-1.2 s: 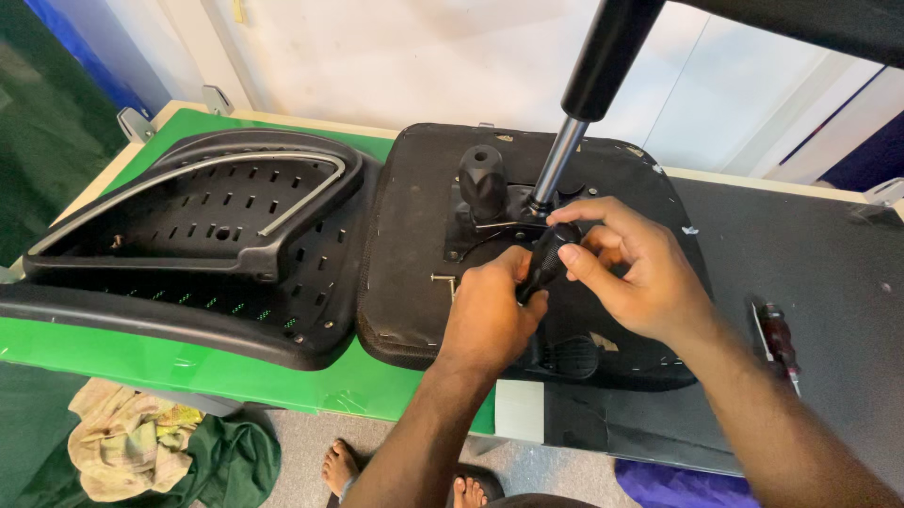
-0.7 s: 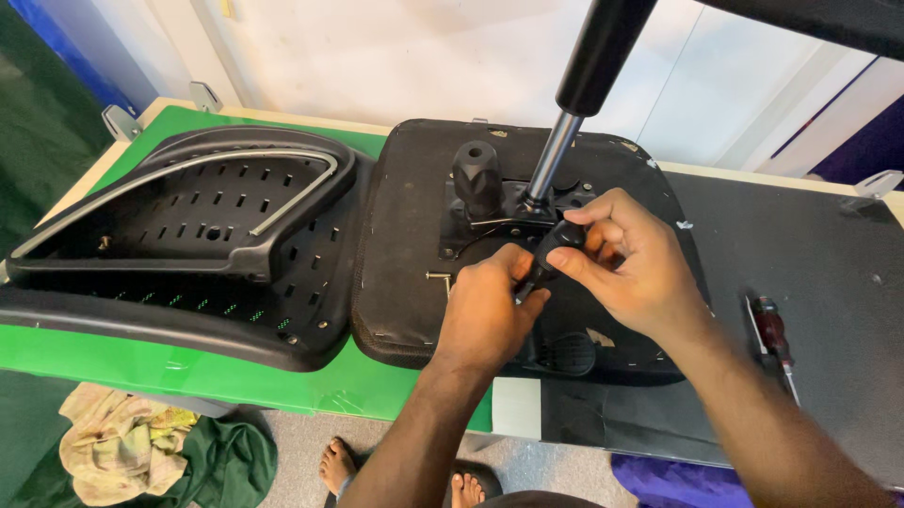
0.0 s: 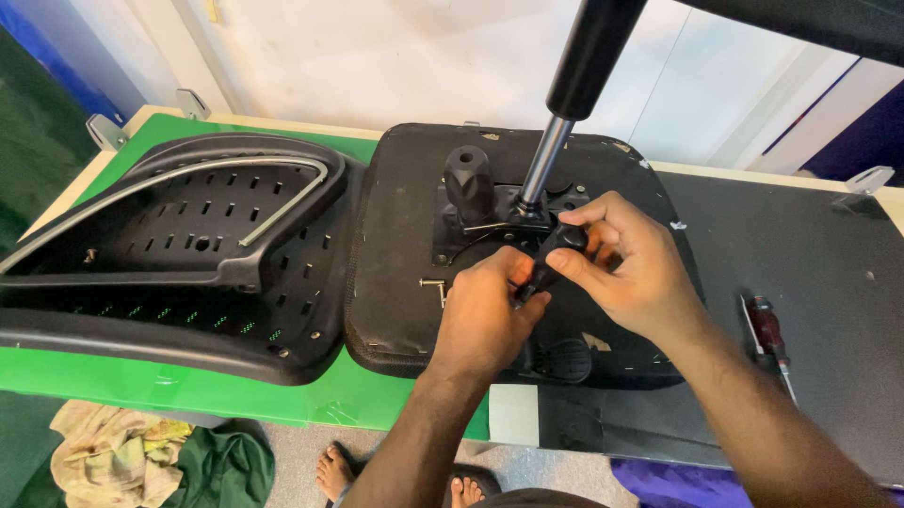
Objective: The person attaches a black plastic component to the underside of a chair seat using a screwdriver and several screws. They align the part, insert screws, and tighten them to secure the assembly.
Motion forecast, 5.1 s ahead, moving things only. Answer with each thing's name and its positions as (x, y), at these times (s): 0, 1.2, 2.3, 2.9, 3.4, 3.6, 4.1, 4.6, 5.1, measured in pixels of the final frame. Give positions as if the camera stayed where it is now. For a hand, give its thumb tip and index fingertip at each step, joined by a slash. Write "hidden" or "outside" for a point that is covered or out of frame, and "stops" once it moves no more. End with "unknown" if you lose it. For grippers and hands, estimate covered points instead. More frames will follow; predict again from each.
right hand: (552, 256)/(565, 224) (560, 254)/(569, 229) (567, 261)/(565, 234) (574, 258)/(574, 220) (559, 260)/(577, 232) (565, 256)/(558, 232) (556, 257)/(574, 233) (557, 261)/(563, 244) (565, 260)/(571, 239)

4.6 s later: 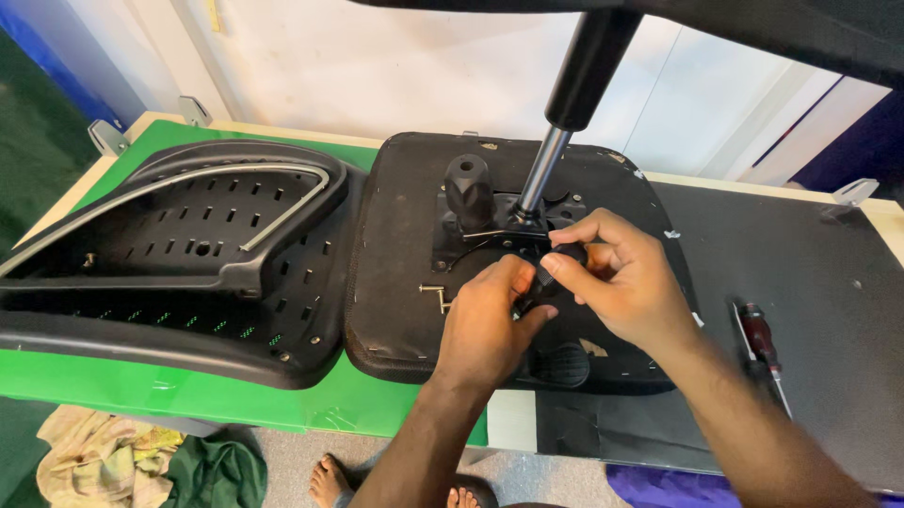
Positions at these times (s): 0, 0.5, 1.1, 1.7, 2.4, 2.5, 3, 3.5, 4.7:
right hand: (553, 264)/(558, 247) (560, 263)/(566, 243) (565, 261)/(565, 238) (565, 262)/(561, 232) (560, 260)/(556, 232) (555, 259)/(561, 236) (555, 255)/(555, 225) (544, 272)/(568, 245) (555, 274)/(562, 251)

